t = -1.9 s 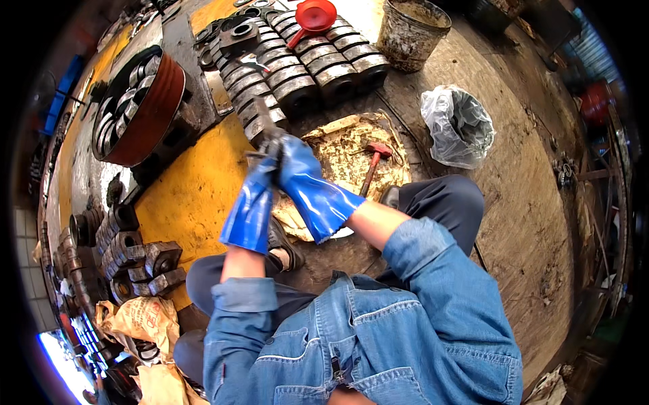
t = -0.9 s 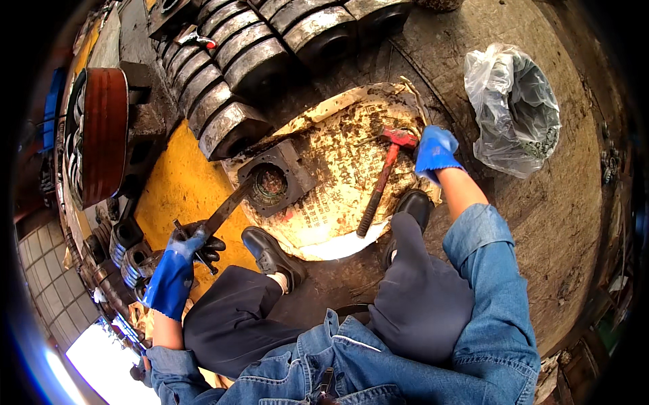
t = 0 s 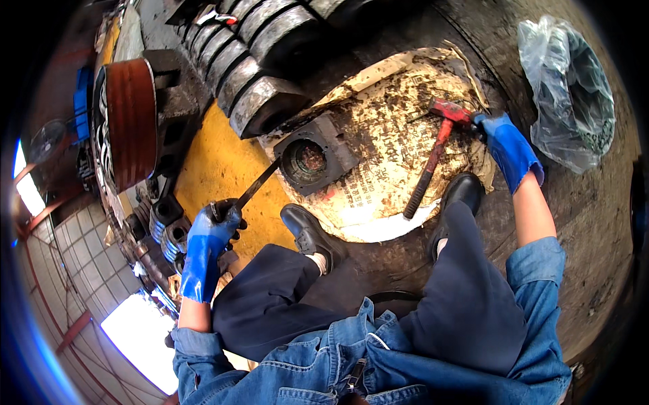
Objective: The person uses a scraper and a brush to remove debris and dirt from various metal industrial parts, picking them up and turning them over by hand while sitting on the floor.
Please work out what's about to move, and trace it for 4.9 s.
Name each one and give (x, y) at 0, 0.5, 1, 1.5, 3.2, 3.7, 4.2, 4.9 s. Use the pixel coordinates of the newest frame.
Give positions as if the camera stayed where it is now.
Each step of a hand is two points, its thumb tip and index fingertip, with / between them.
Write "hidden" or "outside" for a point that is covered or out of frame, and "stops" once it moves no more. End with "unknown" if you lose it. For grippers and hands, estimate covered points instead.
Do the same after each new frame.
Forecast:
thin bent metal wire rod: (434, 110) (396, 87) (374, 105) (377, 107) (342, 125) (350, 120) (388, 127) (358, 141)
right hand: (476, 116)/(476, 120) (423, 107)/(423, 110) (395, 119)/(400, 123) (397, 121)/(401, 126) (367, 146)/(368, 152) (377, 148)/(374, 151) (411, 139)/(414, 158) (373, 158)/(372, 163)

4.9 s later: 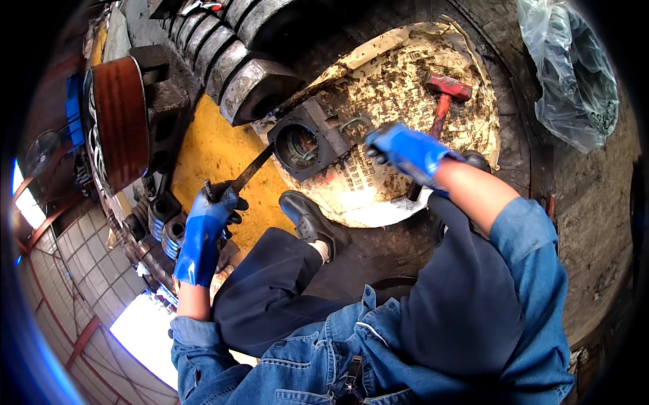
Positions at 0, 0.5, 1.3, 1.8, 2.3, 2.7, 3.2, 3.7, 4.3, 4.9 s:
flat metal scraper blade with a long bolt: (246, 175) (248, 174) (248, 174) (248, 172) (249, 173) (253, 165) (374, 44) (383, 103) (376, 139) (371, 121)
thin bent metal wire rod: (354, 120) (349, 125) (361, 117) (370, 112) (415, 79) (439, 59) stops
left hand: (234, 190)/(239, 188) (234, 191)/(238, 189) (233, 191)/(236, 187) (236, 186)/(239, 185) (236, 190)/(238, 187) (235, 189)/(240, 180) (393, 105)/(369, 62) (272, 157)/(267, 167) (283, 164)/(292, 172) (280, 164)/(288, 171)
right hand: (371, 138)/(370, 145) (371, 146)/(373, 149) (382, 128)/(386, 142) (384, 122)/(386, 137) (443, 99)/(440, 110) (480, 75)/(507, 64) (350, 91)/(349, 72) (402, 113)/(405, 121) (395, 165)/(399, 162) (383, 137)/(379, 129)

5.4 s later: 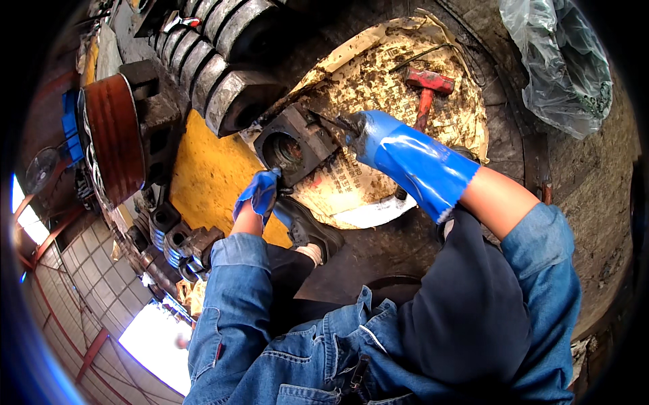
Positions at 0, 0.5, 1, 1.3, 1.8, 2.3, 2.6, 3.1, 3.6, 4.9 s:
flat metal scraper blade with a long bolt: (337, 124) (339, 123) (325, 134) (335, 134) (346, 127) (339, 147) (338, 147) (339, 147) (413, 31) (255, 202)
left hand: (275, 170)/(280, 177) (278, 169)/(281, 177) (278, 172)/(283, 180) (280, 167)/(283, 176) (276, 172)/(279, 179) (277, 170)/(280, 177) (280, 167)/(283, 175) (277, 170)/(279, 179) (275, 173)/(279, 172) (106, 311)/(109, 286)
right hand: (352, 141)/(350, 133) (363, 139)/(363, 131) (350, 154)/(344, 147) (363, 162)/(354, 147) (375, 143)/(363, 132) (363, 165)/(351, 152) (361, 185)/(357, 173) (362, 178)/(361, 160) (451, 62)/(442, 36) (362, 349)/(424, 194)

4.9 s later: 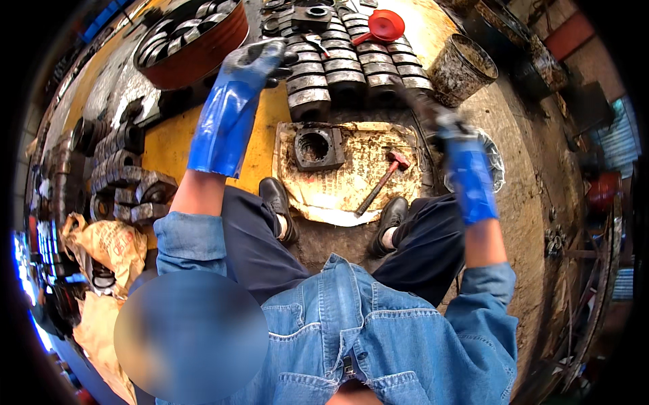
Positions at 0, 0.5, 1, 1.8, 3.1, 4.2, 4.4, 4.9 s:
flat metal scraper blade with a long bolt: (418, 103) (341, 167) (341, 177) (344, 147) (344, 124) (424, 121) (495, 147) (471, 169)
left hand: (278, 40)/(286, 47) (278, 100)/(275, 95) (280, 100)/(276, 95) (282, 103)/(279, 98) (285, 113)/(285, 109) (294, 107)/(290, 102) (289, 111)/(286, 107) (284, 115)/(280, 111)
right hand: (445, 116)/(438, 125) (348, 186)/(352, 184) (349, 198)/(349, 185) (348, 158)/(348, 148) (344, 128)/(351, 127) (457, 119)/(452, 126) (507, 148)/(501, 152) (460, 173)/(460, 177)

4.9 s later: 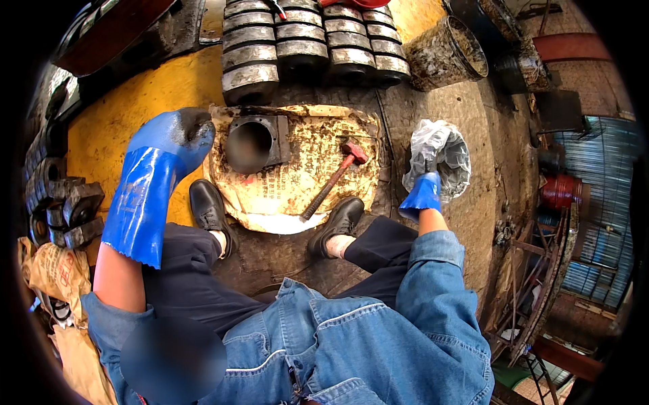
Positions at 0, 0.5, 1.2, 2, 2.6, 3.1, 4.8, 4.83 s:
flat metal scraper blade with a long bolt: (431, 168) (350, 136) (283, 142) (261, 112) (255, 116) (250, 119) (432, 139) (442, 146)
right hand: (418, 171)/(417, 174) (362, 142)/(361, 143) (283, 134)/(286, 138) (271, 122)/(273, 121) (237, 158)/(239, 156) (253, 139)/(257, 132) (453, 140)/(443, 138) (458, 145)/(447, 144)

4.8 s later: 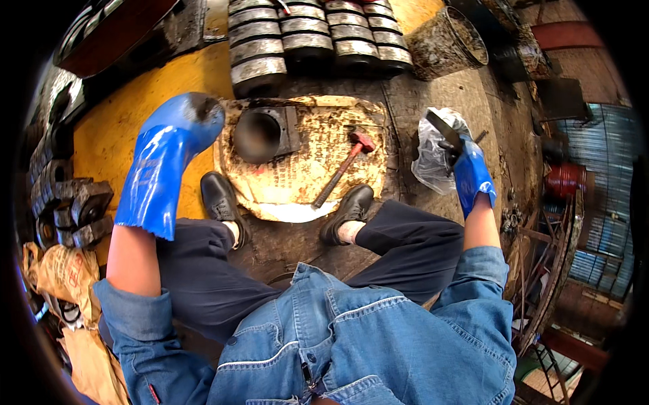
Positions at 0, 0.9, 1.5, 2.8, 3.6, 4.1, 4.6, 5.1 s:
flat metal scraper blade with a long bolt: (447, 133) (322, 131) (247, 145) (282, 131) (266, 145) (277, 151) (432, 116) (455, 155)
left hand: (217, 114)/(210, 107) (216, 112)/(206, 108) (216, 114)/(210, 109) (179, 126)/(184, 105) (181, 119)/(184, 96) (190, 119)/(191, 96) (189, 123)/(192, 107) (197, 117)/(201, 99)
right hand: (462, 132)/(452, 131) (336, 141)/(335, 138) (264, 155)/(263, 144) (284, 139)/(293, 147) (266, 144)/(271, 157) (286, 139)/(284, 145) (453, 128)/(445, 127) (449, 154)/(449, 154)

